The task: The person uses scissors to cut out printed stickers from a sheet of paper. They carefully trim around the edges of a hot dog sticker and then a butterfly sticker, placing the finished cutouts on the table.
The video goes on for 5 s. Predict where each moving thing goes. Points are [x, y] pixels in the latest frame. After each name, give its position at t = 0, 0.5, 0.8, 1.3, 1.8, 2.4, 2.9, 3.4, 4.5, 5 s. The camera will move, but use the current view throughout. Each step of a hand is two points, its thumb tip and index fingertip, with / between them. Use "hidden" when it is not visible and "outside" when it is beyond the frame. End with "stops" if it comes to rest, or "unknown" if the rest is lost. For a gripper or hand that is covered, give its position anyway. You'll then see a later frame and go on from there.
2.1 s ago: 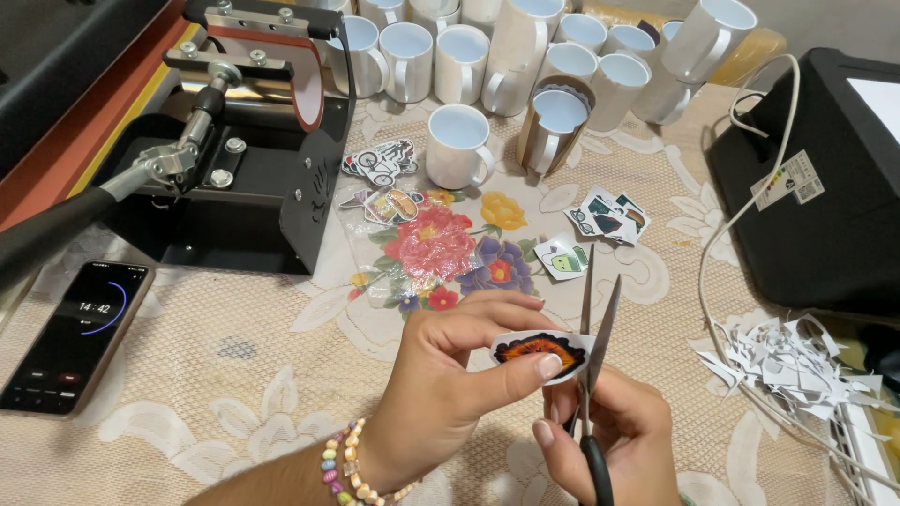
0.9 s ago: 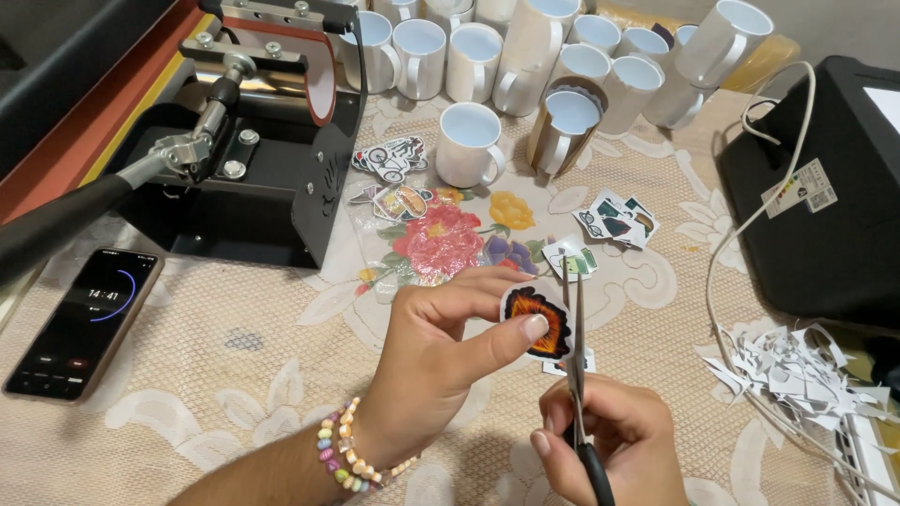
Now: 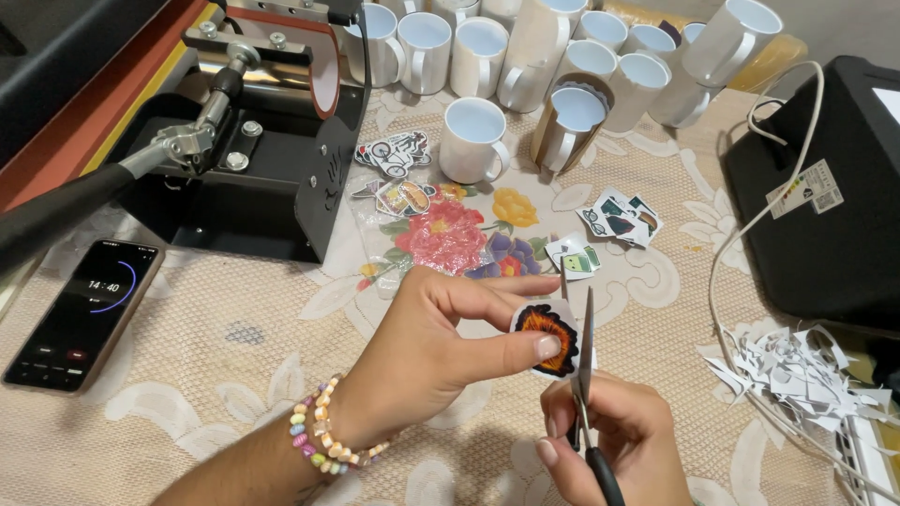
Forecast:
black-handled scissors: [582, 399] [583, 402] [587, 399] [591, 397] [595, 390] [586, 391] [585, 398] [587, 392] [586, 399] [601, 394]
orange and black sticker: [546, 339] [547, 345] [550, 348] [555, 352] [560, 349] [552, 336] [553, 352] [553, 349] [558, 359] [551, 360]
left hand: [554, 348]/[555, 341] [555, 356]/[556, 344] [559, 358]/[560, 344] [564, 361]/[567, 351] [568, 358]/[567, 349] [556, 338]/[559, 332] [560, 355]/[559, 344] [560, 350]/[559, 347] [568, 360]/[558, 371] [564, 363]/[566, 349]

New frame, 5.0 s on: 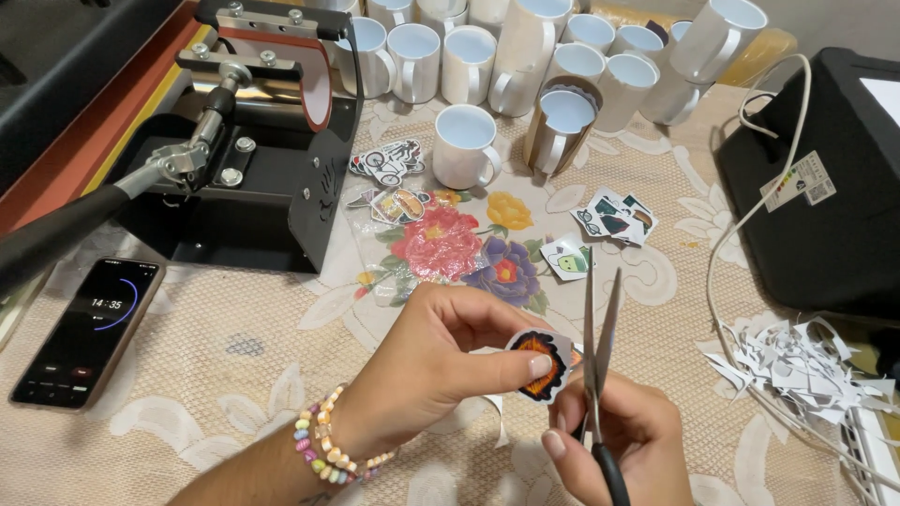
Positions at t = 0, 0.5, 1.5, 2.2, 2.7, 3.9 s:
black-handled scissors: [593, 396] [524, 417] [513, 394] outside [591, 432] [551, 427]
orange and black sticker: [539, 364] [440, 271] [459, 348] [468, 347] [531, 369] [524, 386]
left hand: [551, 367]/[553, 353] [446, 264]/[449, 244] [463, 353]/[465, 348] [457, 351]/[469, 341] [537, 365]/[537, 360] [528, 378]/[516, 385]
right hand: [542, 431]/[567, 436] [507, 460]/[552, 451] [513, 422]/[521, 423] outside [540, 472]/[567, 457] [500, 450]/[524, 455]

